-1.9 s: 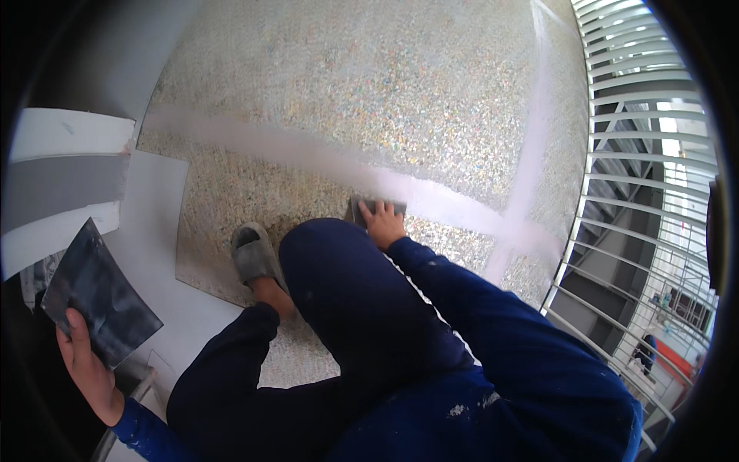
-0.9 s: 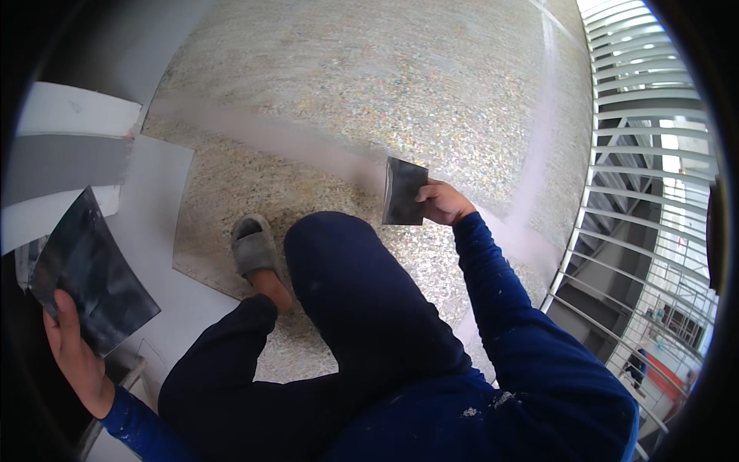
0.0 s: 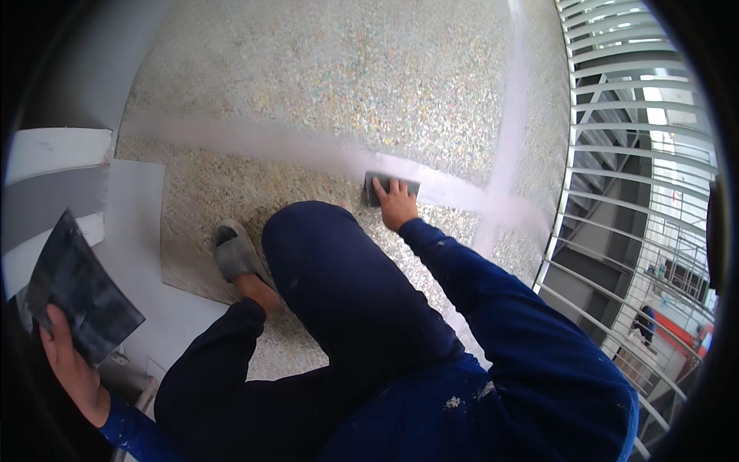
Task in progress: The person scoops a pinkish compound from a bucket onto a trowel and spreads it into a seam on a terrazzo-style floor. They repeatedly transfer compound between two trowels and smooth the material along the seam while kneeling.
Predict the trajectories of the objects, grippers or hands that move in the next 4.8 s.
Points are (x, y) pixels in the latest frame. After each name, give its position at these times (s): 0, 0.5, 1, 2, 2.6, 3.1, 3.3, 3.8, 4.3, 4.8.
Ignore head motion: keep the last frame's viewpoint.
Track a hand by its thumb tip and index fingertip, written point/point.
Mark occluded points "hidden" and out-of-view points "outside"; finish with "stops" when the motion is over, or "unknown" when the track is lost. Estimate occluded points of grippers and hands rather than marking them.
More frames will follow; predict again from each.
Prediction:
dark rectangular scraper blade: (81, 291) (85, 293) (81, 310) (81, 277) (83, 331) (82, 321) (84, 314) (73, 257) (129, 183) (136, 355)
dark rectangular scraper blade: (390, 189) (437, 188) (343, 160) (420, 180) (323, 161) (358, 164) (354, 175) (439, 189) (324, 154) (46, 365)
left hand: (49, 315)/(50, 292) (50, 303)/(55, 285) (47, 318)/(53, 303) (44, 275)/(55, 263) (53, 344)/(57, 326) (50, 334)/(55, 316) (50, 323)/(56, 305) (46, 275)/(49, 252) (120, 175)/(134, 184) (109, 343)/(133, 322)
right hand: (388, 205)/(378, 178) (434, 182)/(445, 182) (329, 171)/(351, 153) (413, 182)/(433, 178) (312, 172)/(330, 151) (350, 174)/(343, 150) (344, 188)/(339, 164) (418, 189)/(445, 179) (310, 167)/(340, 149) unknown

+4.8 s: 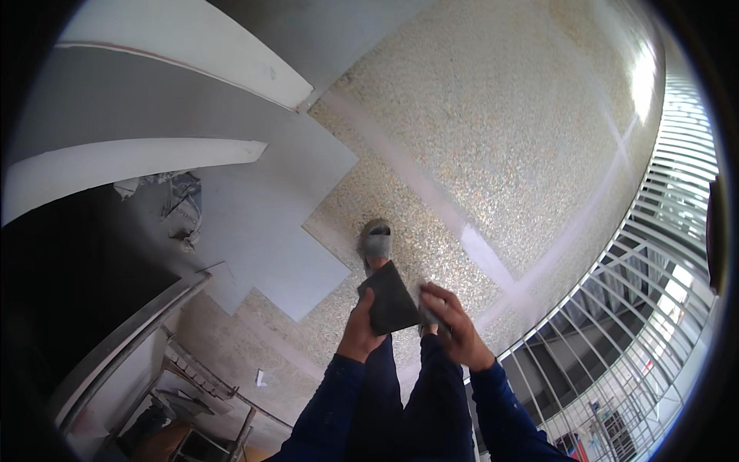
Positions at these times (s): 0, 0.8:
dark rectangular scraper blade: (389, 299) (175, 303)
dark rectangular scraper blade: (430, 310) (541, 361)
left hand: (365, 287)/(388, 283) (147, 300)/(164, 279)
right hand: (441, 328)/(424, 299) (538, 375)/(541, 349)

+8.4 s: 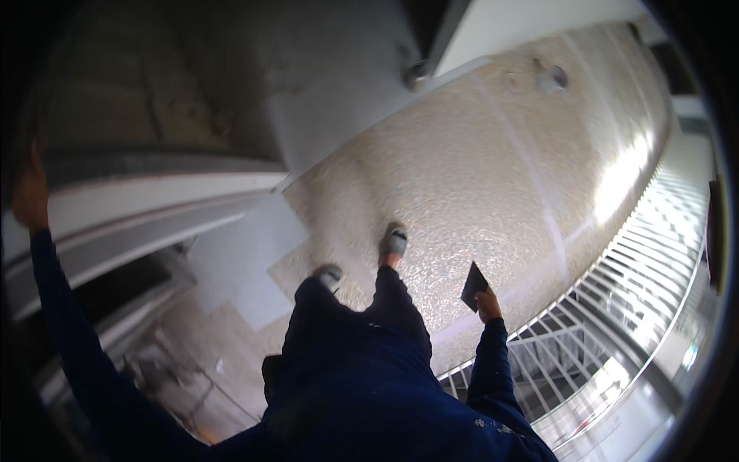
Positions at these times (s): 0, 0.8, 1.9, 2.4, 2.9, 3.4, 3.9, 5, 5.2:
dark rectangular scraper blade: hidden (226, 44) (652, 190) (666, 216) (667, 238) (682, 228) (672, 228) (668, 213) (675, 196)
dark rectangular scraper blade: (475, 286) (541, 276) (661, 248) (661, 261) (666, 282) (645, 251) (669, 249) (646, 265) (657, 264)
left hand: (29, 163)/(29, 139) (195, 61)/(207, 44) (658, 179)/(652, 181) (672, 207)/(667, 205) (675, 229)/(669, 236) (688, 221)/(683, 230) (678, 231)/(672, 233) (676, 204)/(669, 213) (681, 181)/(675, 198)
right hand: (475, 298)/(472, 284) (552, 288)/(547, 273) (662, 262)/(662, 246) (667, 268)/(658, 257) (670, 281)/(668, 274) (655, 248)/(655, 232) (670, 241)/(674, 227) (650, 274)/(646, 264) (661, 278)/(659, 266)

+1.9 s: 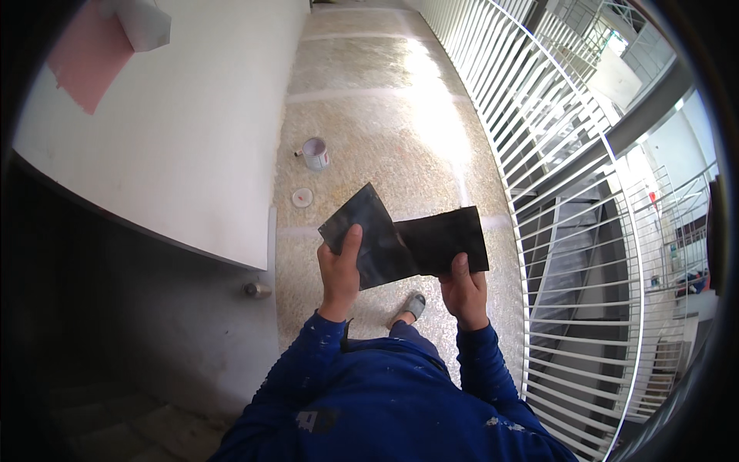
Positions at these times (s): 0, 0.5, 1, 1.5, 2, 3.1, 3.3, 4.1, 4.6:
dark rectangular scraper blade: (367, 237) (426, 188) (465, 172) (463, 136) (457, 158) (443, 146) (430, 118) (436, 133) (430, 164)
dark rectangular scraper blade: (445, 241) (477, 216) (522, 183) (463, 221) (472, 191) (495, 192) (496, 187) (473, 157) (492, 143)
left hand: (355, 225)/(361, 224) (416, 176)/(416, 176) (460, 151)/(468, 161) (459, 118)/(469, 127) (464, 145)/(466, 152) (437, 126)/(447, 137) (415, 101)/(435, 116) (430, 134)/(441, 137) (427, 153)/(435, 154)
right hand: (458, 255)/(449, 227) (488, 214)/(473, 213) (526, 169)/(513, 174) (476, 183)/(457, 180) (470, 170)/(452, 162) (509, 188)/(496, 188) (515, 185)/(503, 178) (480, 154)/(478, 153) (504, 141)/(502, 139)

